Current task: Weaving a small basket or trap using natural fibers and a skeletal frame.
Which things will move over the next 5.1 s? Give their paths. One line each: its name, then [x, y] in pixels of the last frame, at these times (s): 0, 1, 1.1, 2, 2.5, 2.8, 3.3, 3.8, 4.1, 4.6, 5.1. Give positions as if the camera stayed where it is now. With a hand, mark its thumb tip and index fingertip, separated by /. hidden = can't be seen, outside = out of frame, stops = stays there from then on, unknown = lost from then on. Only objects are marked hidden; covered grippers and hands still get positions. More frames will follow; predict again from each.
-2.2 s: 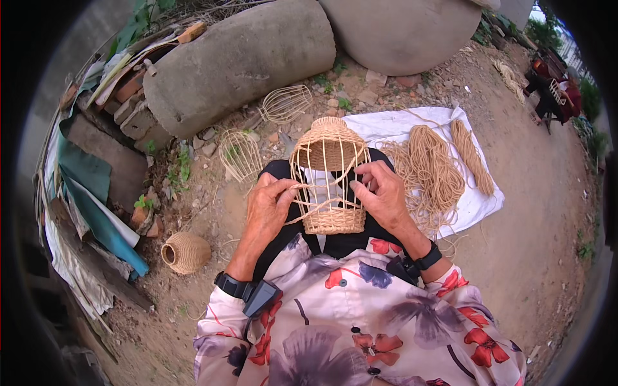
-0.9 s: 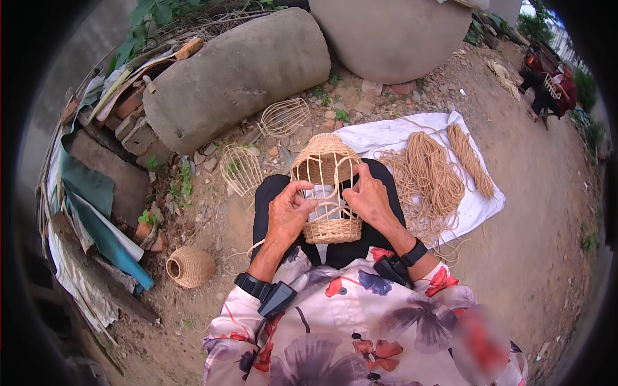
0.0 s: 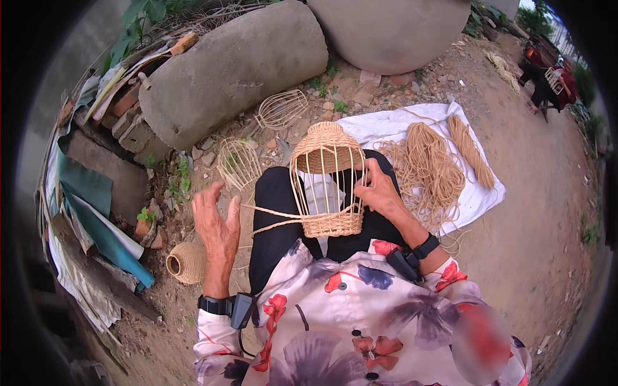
short tan weaving strand: [272, 212] [314, 169] [312, 168] [348, 206] [341, 197] [300, 198] [271, 211] [324, 188] [294, 188] [278, 207] [313, 180]
left hand: [234, 200]/[228, 188] [310, 207]/[305, 184] [311, 206]/[304, 182] [316, 198]/[321, 189] [313, 208]/[311, 191] [284, 212]/[288, 192] [279, 219]/[284, 222] [313, 192]/[315, 183] [299, 200]/[297, 192] [292, 209]/[290, 215] [314, 199]/[314, 192]
right hand: [357, 189]/[360, 172] [355, 191]/[360, 174] [354, 191]/[359, 176] [349, 186]/[364, 157] [344, 181]/[358, 152] [343, 180]/[358, 150] [348, 179]/[361, 145] [357, 181]/[368, 150] [362, 178]/[370, 153] [366, 176]/[371, 153] [367, 176]/[371, 161]

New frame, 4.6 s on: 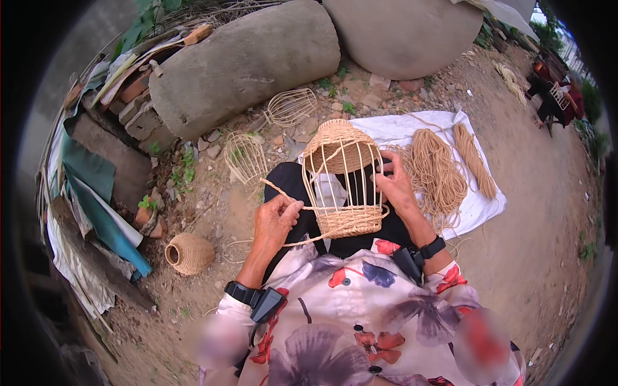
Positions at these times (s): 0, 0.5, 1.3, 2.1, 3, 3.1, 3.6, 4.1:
short tan weaving strand: [289, 199] [324, 175] [297, 196] [290, 209] [310, 202] [316, 205] [374, 253] [374, 253]
left hand: [299, 203]/[296, 209] [322, 195]/[322, 188] [308, 200]/[307, 186] [298, 211]/[298, 203] [311, 199]/[307, 181] [313, 197]/[308, 177] [312, 201]/[315, 167] [310, 215]/[317, 202]
right hand: [374, 176]/[380, 154] [375, 177]/[380, 162] [360, 181]/[372, 149] [359, 193]/[371, 156] [368, 188]/[377, 155] [369, 187]/[377, 156] [369, 187]/[375, 157] [375, 188]/[377, 169]

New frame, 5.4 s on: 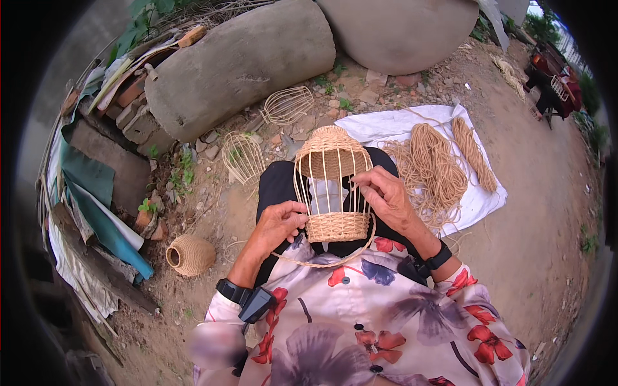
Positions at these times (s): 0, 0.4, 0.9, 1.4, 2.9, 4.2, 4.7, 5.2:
partly woven basket with open ribs: [333, 184] [331, 187] [330, 187] [334, 190] [328, 195] stops
short tan weaving strand: [343, 262] [343, 262] [343, 262] [343, 262] [394, 153] [351, 195] [358, 178] [271, 185]
left hand: [304, 216]/[306, 214] [307, 211]/[308, 212] [304, 214]/[309, 208] [295, 207]/[302, 196] [321, 195]/[316, 198] [304, 185]/[303, 192] [314, 202]/[317, 181] [265, 216]/[267, 216]
right hand: [363, 192]/[356, 184] [357, 190]/[355, 178] [357, 189]/[354, 179] [343, 170]/[335, 156] [353, 192]/[348, 181] [338, 225]/[324, 210] [338, 214]/[327, 205] [334, 193]/[332, 172]

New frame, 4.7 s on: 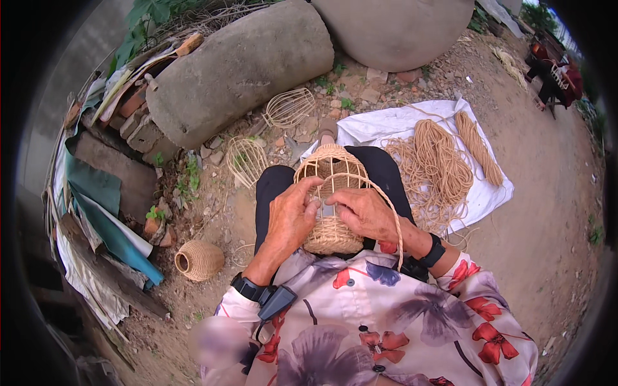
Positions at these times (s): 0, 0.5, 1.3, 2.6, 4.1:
partly woven basket with open ribs: [331, 199] [332, 199] [333, 198] [341, 195] [343, 193]
short tan weaving strand: [361, 179] [275, 188] [329, 165] [281, 186] [333, 195]
left hand: [318, 204]/[320, 183] [270, 218]/[272, 219] [317, 192]/[316, 184] [279, 209]/[284, 206] [312, 206]/[316, 198]
right hand: [342, 215]/[331, 206] [338, 194]/[335, 173] [352, 196]/[350, 182] [375, 192]/[370, 182] [376, 187]/[373, 181]

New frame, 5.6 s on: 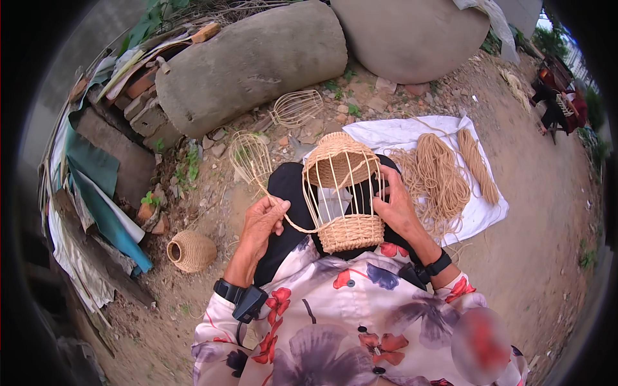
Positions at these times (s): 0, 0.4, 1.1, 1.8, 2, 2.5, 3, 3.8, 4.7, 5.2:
partly woven basket with open ribs: [344, 193] [343, 192] [345, 192] [342, 195] [343, 194] [348, 192] [346, 193] [346, 194] [329, 180] [340, 182]
short tan weaving strand: [282, 212] [312, 172] [352, 180] [316, 189] [311, 199] [308, 168] [323, 187] [318, 174] [329, 202] hidden
left hand: [286, 201]/[286, 206] [320, 194]/[318, 190] [333, 188]/[337, 176] [296, 203]/[300, 195] [295, 209]/[301, 199] [317, 177]/[319, 175] [326, 194]/[320, 185] [324, 190]/[323, 169] [315, 197]/[320, 191] [326, 189]/[338, 160]
right hand: [376, 199]/[379, 168] [375, 198]/[378, 171] [363, 189]/[373, 156] [359, 189]/[371, 155] [363, 189]/[376, 156] [370, 187]/[377, 161] [368, 186]/[377, 161] [367, 185]/[377, 160] [360, 171]/[363, 157] [390, 183]/[390, 171]

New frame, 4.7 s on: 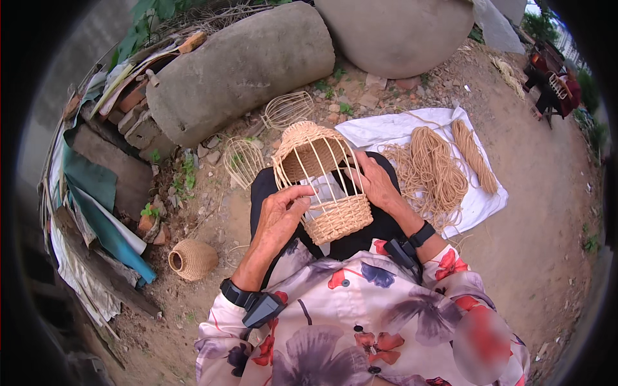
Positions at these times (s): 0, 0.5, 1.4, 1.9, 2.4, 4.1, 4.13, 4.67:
partly woven basket with open ribs: [320, 182] [327, 185] [327, 184] [334, 190] [328, 186] [333, 193] stops
long tan twisted cord: hidden hidden [388, 207] [433, 159] [339, 223] [300, 154] [293, 160] [274, 196]
left hand: [306, 200]/[311, 194] [316, 191]/[326, 162] [329, 237]/[337, 215] [343, 244]/[349, 223] [341, 235]/[342, 230] [175, 184]/[186, 193] [164, 193]/[175, 199] [156, 229]/[156, 216]
right hand: [350, 171]/[353, 156] [383, 181]/[382, 168] [386, 214]/[389, 204] [434, 161]/[426, 163] [344, 227]/[339, 216] [398, 150]/[393, 152] [407, 149]/[401, 152] [414, 161]/[412, 164]

